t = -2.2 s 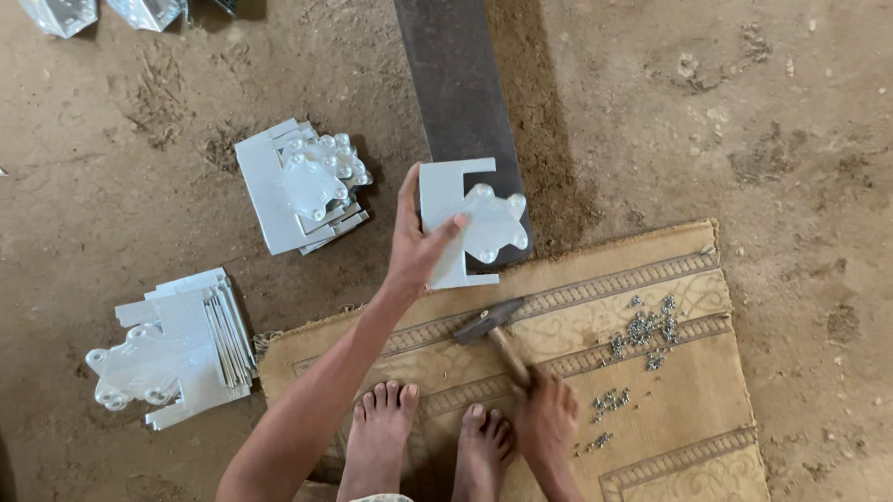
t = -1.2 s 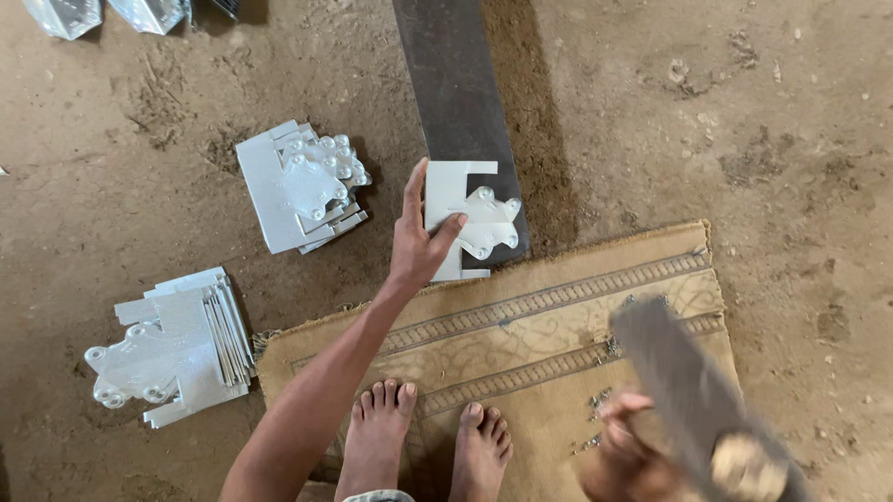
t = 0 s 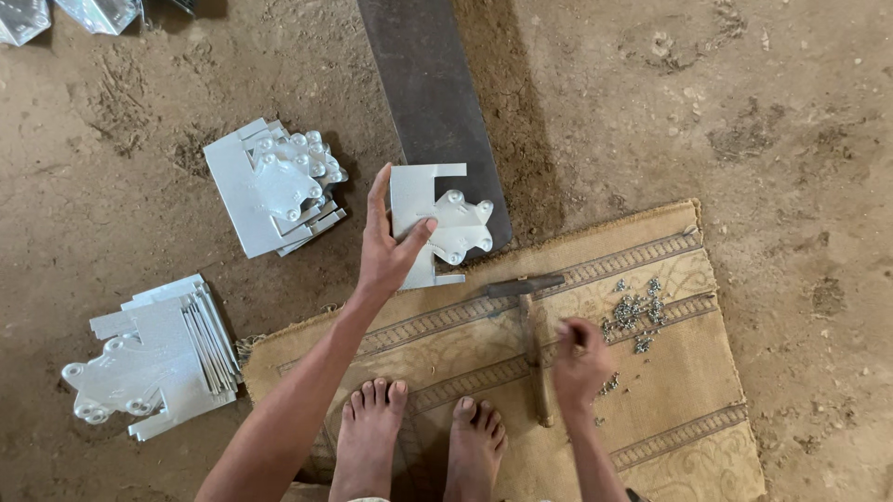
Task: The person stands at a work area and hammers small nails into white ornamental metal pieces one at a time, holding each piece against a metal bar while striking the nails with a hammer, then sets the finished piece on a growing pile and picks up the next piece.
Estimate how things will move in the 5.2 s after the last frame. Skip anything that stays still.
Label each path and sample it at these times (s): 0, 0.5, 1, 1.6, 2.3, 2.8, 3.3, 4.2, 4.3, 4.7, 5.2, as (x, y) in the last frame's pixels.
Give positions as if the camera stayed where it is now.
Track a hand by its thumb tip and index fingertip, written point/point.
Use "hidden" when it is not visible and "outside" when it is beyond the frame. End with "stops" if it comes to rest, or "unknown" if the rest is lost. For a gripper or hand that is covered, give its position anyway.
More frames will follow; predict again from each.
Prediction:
hammer with wooden handle: (534, 335) (534, 335) (629, 382) (548, 311) (625, 327) (529, 346) (524, 334) (524, 334) (524, 334) (525, 346) (600, 359)
white ornamental metal plate: (437, 224) (436, 226) (437, 226) (440, 223) (439, 224) (438, 225) (425, 258) (435, 261) (428, 262) (438, 258) (440, 255)
left hand: (433, 225)/(386, 168) (429, 221)/(385, 168) (431, 226)/(388, 167) (434, 223)/(390, 165) (432, 221)/(390, 163) (432, 221)/(390, 163) (423, 247)/(384, 189) (432, 251)/(398, 190) (423, 253)/(391, 194) (434, 250)/(402, 189) (434, 248)/(403, 184)
right hand: (562, 329)/(566, 325) (516, 328)/(536, 301) (579, 414)/(569, 400) (539, 365)/(542, 364) (610, 385)/(630, 375) (520, 377)/(536, 362) (604, 333)/(607, 327) (523, 306)/(525, 301) (492, 277)/(494, 271) (536, 377)/(555, 366) (554, 375)/(557, 361)

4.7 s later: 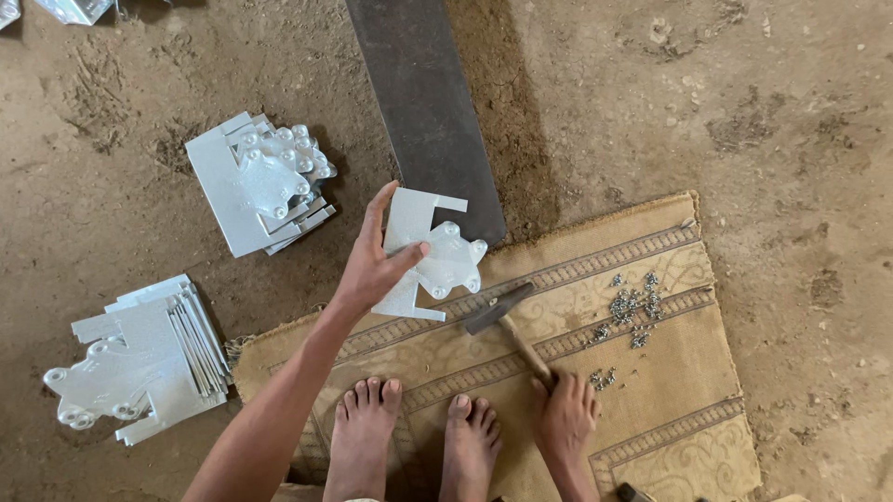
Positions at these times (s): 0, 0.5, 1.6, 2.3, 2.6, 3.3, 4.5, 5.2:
hammer with wooden handle: (520, 343) (596, 361) (523, 300) (533, 350) (533, 350) (549, 340) (496, 353) (471, 367)
white ornamental metal plate: (431, 255) (432, 252) (427, 250) (444, 268) (431, 284) (434, 269) (378, 272) (118, 362)
left hand: (426, 247)/(392, 184) (426, 244)/(394, 179) (428, 241)/(397, 175) (443, 258)/(419, 186) (432, 276)/(419, 198) (436, 261)/(416, 187) (374, 263)/(337, 199) (246, 183)/(171, 160)
right hand: (533, 372)/(551, 362) (550, 373)/(553, 359) (530, 350)/(538, 350) (597, 318)/(601, 317) (474, 285)/(476, 271) (561, 394)/(557, 397) (529, 369)/(546, 366) (610, 373)/(618, 369)

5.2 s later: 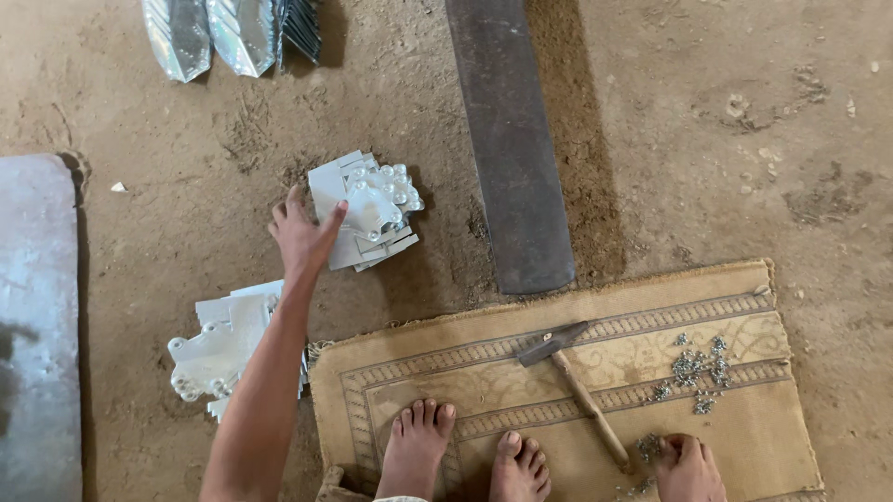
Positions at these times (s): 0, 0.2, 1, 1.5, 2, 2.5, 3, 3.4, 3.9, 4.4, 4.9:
hammer with wooden handle: (575, 383) (575, 383) (575, 383) (577, 386) (569, 325) (574, 327) (569, 332) (565, 377) (565, 377) (555, 370) (692, 473)
white ornamental metal plate: (354, 208) (350, 206) (408, 235) (507, 247) (511, 246) (514, 245) (517, 245) (494, 258) stops
left hand: (346, 208)/(292, 183) (349, 201)/(302, 193) (395, 231)/(380, 214) (504, 243)/(463, 198) (506, 243)/(467, 189) (508, 242)/(470, 187) (509, 241)/(472, 185) (495, 254)/(467, 196) stops
right hand: (666, 440)/(676, 437) (664, 449)/(677, 447) (536, 312)/(536, 300) (602, 439)/(614, 435) (591, 406)/(593, 408) (592, 402)/(602, 400) (580, 398)/(596, 392) (653, 404)/(652, 397) (615, 358)/(616, 353) (559, 403)/(575, 392) (617, 446)/(616, 433)

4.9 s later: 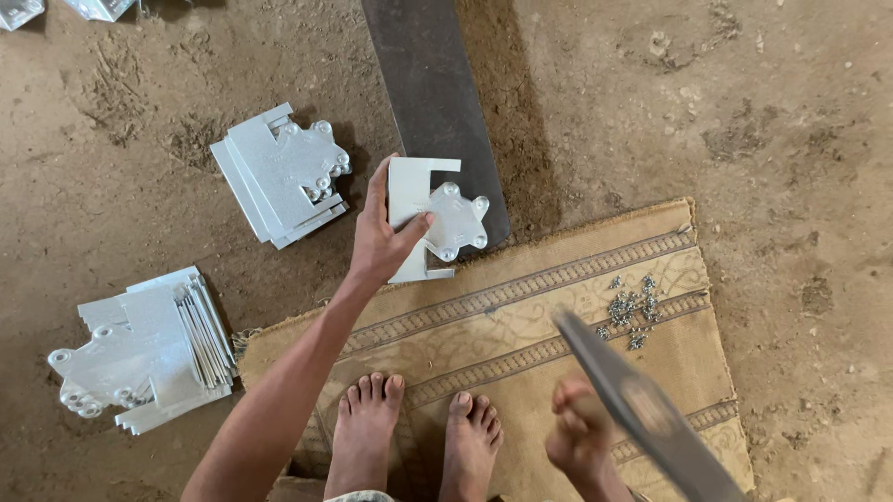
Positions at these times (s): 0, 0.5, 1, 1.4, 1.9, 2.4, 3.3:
hammer with wooden handle: (628, 409) (563, 317) (730, 462) (503, 342) (510, 339) (510, 339) (526, 336)
white ornamental metal plate: (434, 219) (436, 218) (435, 218) (428, 221) (430, 250) stops
left hand: (429, 216)/(392, 156) (430, 213)/(391, 152) (430, 214)/(392, 154) (426, 214)/(389, 157) (429, 240)/(395, 180) (429, 239)/(394, 172) (427, 238)/(402, 167)
right hand: (560, 394)/(559, 382) (544, 374)/(545, 365) (592, 377)/(600, 369) (544, 379)/(549, 370) (603, 332)/(609, 333) (602, 337)/(604, 333) (552, 400)/(548, 397)

